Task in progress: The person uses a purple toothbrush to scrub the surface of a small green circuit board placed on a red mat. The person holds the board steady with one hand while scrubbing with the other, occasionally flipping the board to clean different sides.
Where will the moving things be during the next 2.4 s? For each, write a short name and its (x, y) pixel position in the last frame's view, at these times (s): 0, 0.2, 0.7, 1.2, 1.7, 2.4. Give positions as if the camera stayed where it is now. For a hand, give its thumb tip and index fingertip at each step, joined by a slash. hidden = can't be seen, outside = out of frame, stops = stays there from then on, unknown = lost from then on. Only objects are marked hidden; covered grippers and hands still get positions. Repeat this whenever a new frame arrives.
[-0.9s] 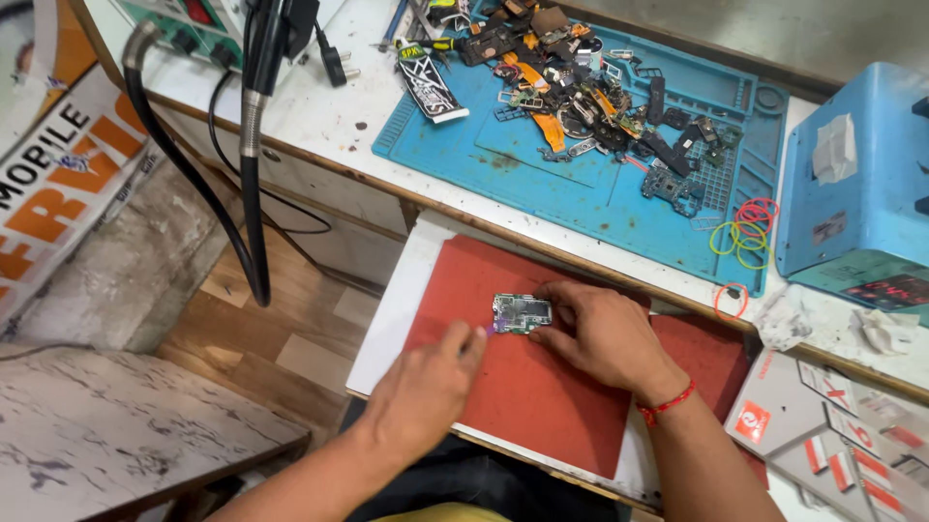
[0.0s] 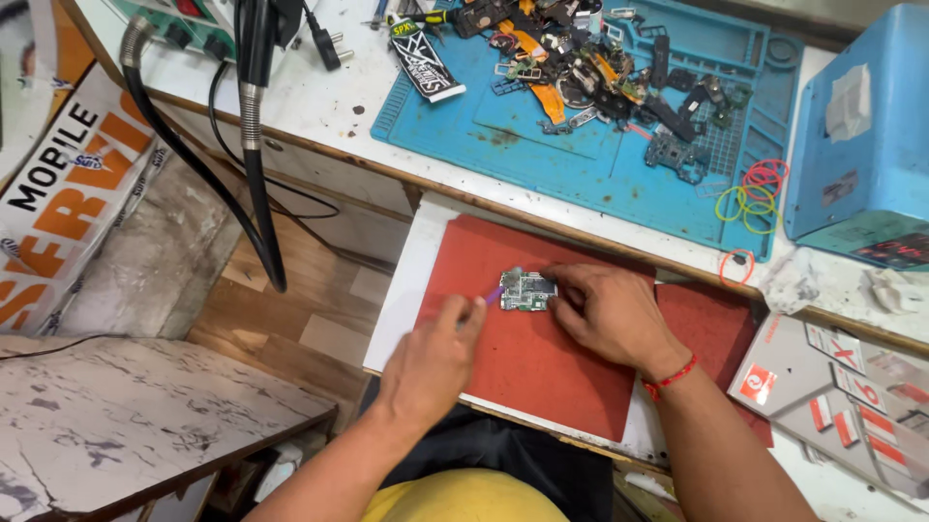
purple toothbrush: (491, 296) (489, 287) (482, 280) (485, 272) (472, 266) (512, 312)
left hand: (461, 336)/(479, 301) (463, 325)/(475, 296) (456, 320)/(468, 291) (449, 314)/(466, 278) (437, 307)/(455, 278) (473, 343)/(499, 311)

